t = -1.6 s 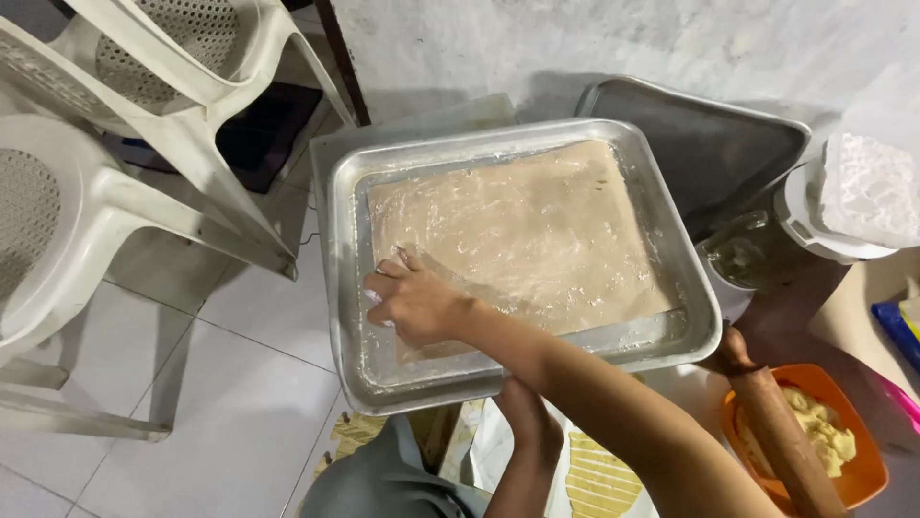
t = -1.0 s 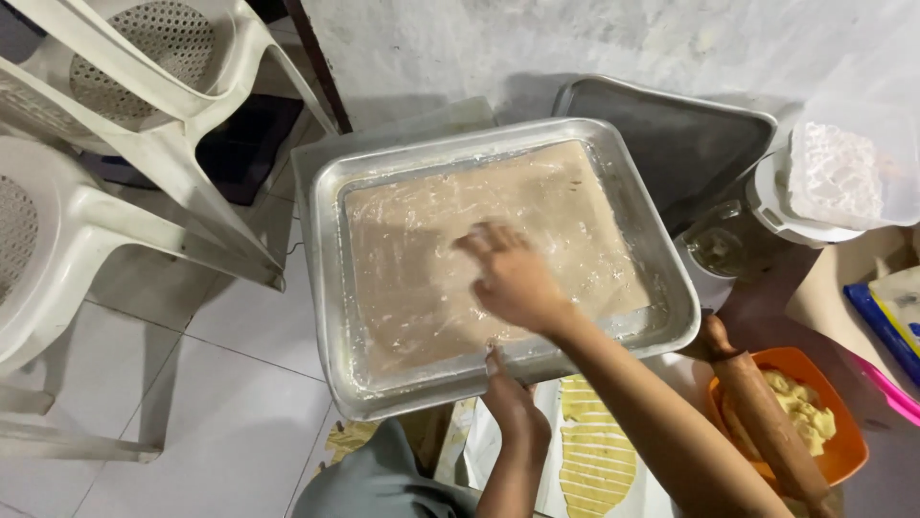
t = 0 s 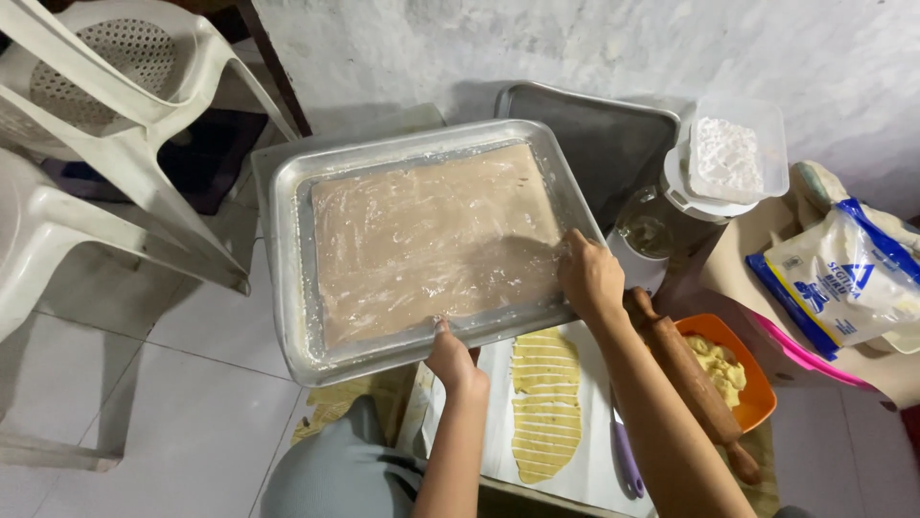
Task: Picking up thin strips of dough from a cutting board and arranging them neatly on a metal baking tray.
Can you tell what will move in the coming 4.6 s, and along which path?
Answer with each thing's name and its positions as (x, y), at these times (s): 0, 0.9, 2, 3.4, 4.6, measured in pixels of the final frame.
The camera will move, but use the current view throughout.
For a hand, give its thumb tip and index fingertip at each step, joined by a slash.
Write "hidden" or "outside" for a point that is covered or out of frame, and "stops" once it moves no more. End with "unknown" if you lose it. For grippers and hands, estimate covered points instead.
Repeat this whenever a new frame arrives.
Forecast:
metal baking tray lined with brown paper: (436, 250) (428, 236) stops
thin dough strip: (535, 478) (535, 478) hidden (526, 444) (556, 387)
left hand: (441, 313)/(429, 334) (433, 298)/(428, 311) (494, 384)/(487, 374) (489, 378)/(485, 371) (541, 364)/(558, 378)
right hand: (567, 262)/(567, 243) (607, 321)/(607, 302) (526, 452)/(521, 448) (531, 453)/(525, 443) (566, 395)/(559, 373)

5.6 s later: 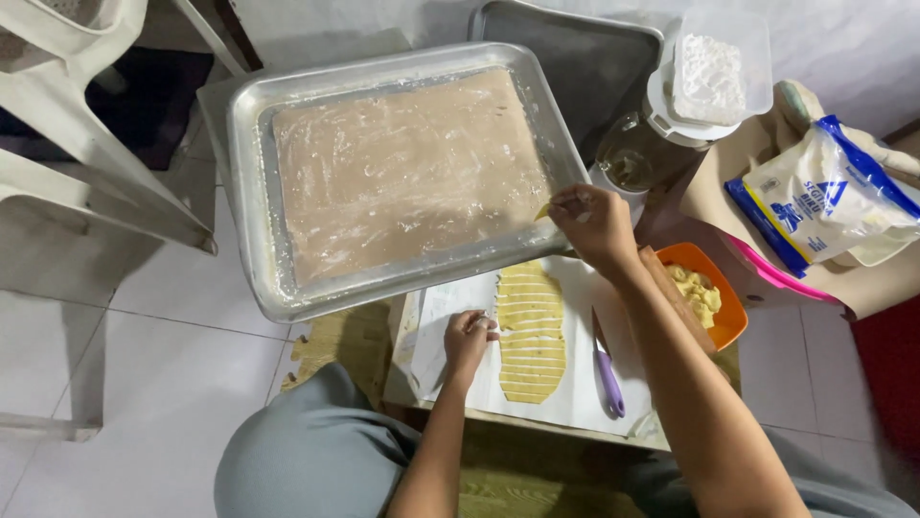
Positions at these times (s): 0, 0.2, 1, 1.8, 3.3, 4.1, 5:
thin dough strip: (545, 210) (543, 212) (545, 221) (552, 235) stops
thin dough strip: (526, 399) (526, 399) (526, 399) (526, 399) (526, 399) (526, 399) (517, 381)
right hand: (554, 215)/(552, 205) (552, 213)/(551, 205) (559, 221)/(559, 214) (572, 229)/(565, 219) (593, 366)/(612, 341) (524, 389)/(518, 392) (519, 388)/(510, 386)

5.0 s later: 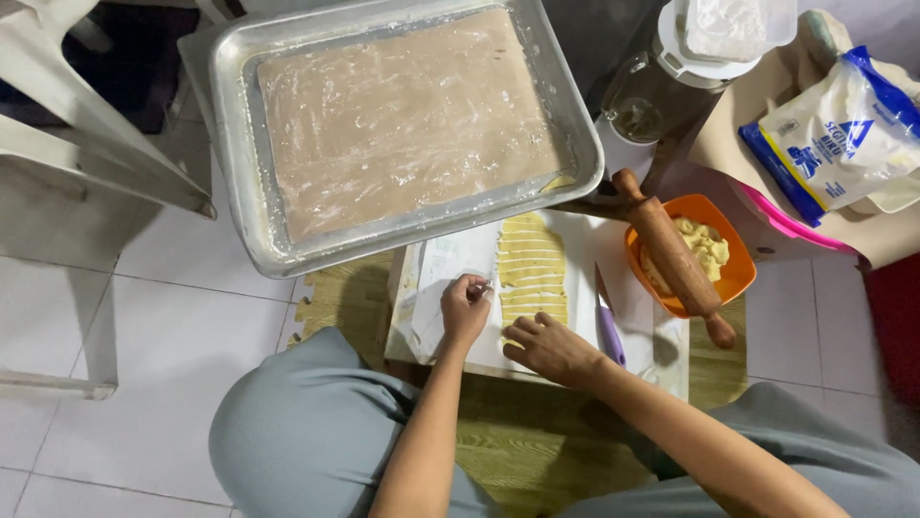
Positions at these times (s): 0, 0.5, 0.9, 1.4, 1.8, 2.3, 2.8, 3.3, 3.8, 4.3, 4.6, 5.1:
thin dough strip: (517, 342) (543, 330) (557, 300) (549, 295) (564, 212) (541, 182) (546, 182) (547, 181) (546, 181) (551, 173) stops
left hand: (492, 293)/(488, 288) (509, 279)/(517, 287) (546, 303)/(551, 294) (542, 301)/(543, 283) (492, 282)/(488, 272) (475, 287)/(474, 281) stops
right hand: (521, 350)/(511, 349) (546, 338)/(544, 330) (563, 298)/(561, 291) (553, 296)/(555, 290) (581, 210)/(578, 201) (553, 173)/(560, 172) (564, 178)/(574, 167) (568, 177)/(578, 168) (569, 175)/(578, 167) (562, 285)/(561, 277) (590, 324)/(600, 308) (604, 336)/(615, 310)

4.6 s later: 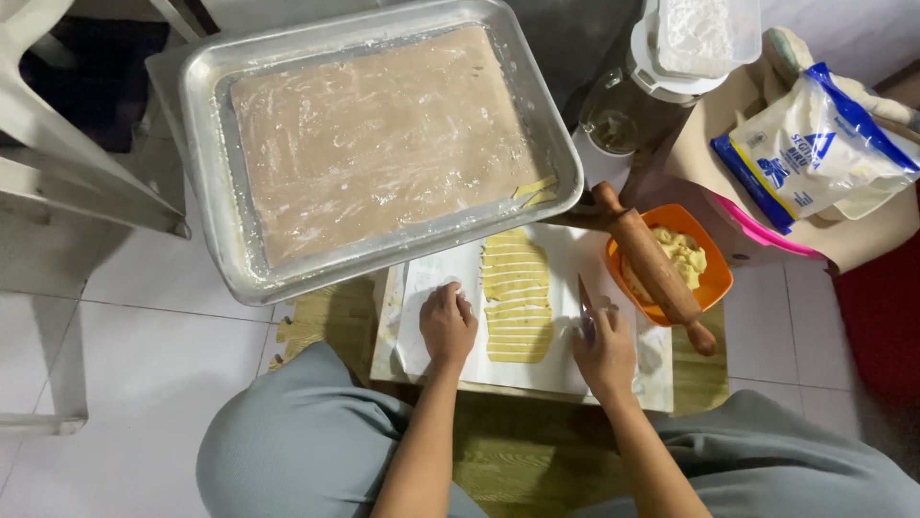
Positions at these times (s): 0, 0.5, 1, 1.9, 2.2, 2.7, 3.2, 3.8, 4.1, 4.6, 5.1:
purple-handled knife: (588, 315) (596, 325) (524, 358) (521, 358) (520, 353) (525, 381) (591, 367) (597, 346) stops
right hand: (578, 333)/(588, 316) (593, 344)/(603, 318) (522, 378)/(529, 346) (520, 379)/(523, 350) (516, 376)/(519, 352) (522, 407)/(524, 379) (584, 377)/(595, 352) (541, 361)/(543, 357) (542, 355)/(546, 357) (543, 355)/(546, 356) (540, 352)/(543, 345)

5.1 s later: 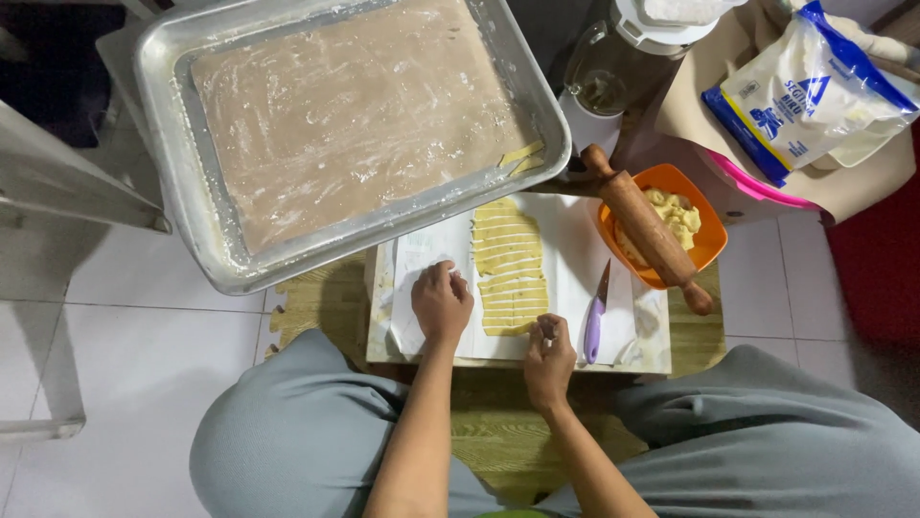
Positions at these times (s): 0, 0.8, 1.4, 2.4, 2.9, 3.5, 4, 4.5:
short dough strip: (529, 329) (514, 150) (487, 154) (492, 161) (496, 159) (506, 154) (516, 154) (516, 153)
right hand: (534, 327)/(537, 319) (527, 144)/(525, 127) (492, 146)/(478, 141) (482, 151)/(481, 148) (492, 148)/(491, 134) (511, 135)/(518, 132) (531, 142)/(536, 137) (534, 142)/(538, 136)

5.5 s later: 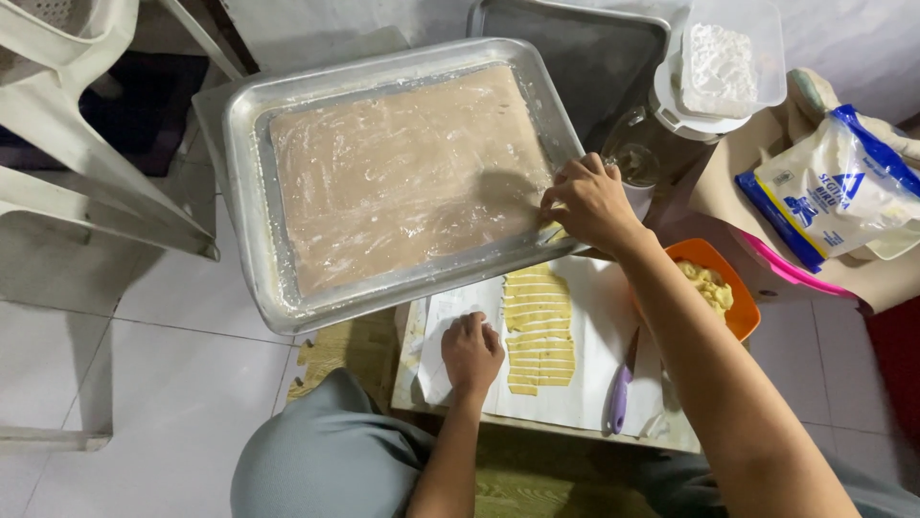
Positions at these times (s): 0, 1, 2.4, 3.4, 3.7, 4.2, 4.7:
short dough strip: (523, 390) (523, 390) (529, 375) (545, 199) (542, 202) (543, 204) (546, 210)
right hand: (545, 218)/(547, 210) (547, 382)/(552, 373) (526, 372)/(532, 361) (553, 191)/(556, 180) (548, 198)/(551, 184) (554, 199)/(560, 182) (553, 198)/(553, 195)

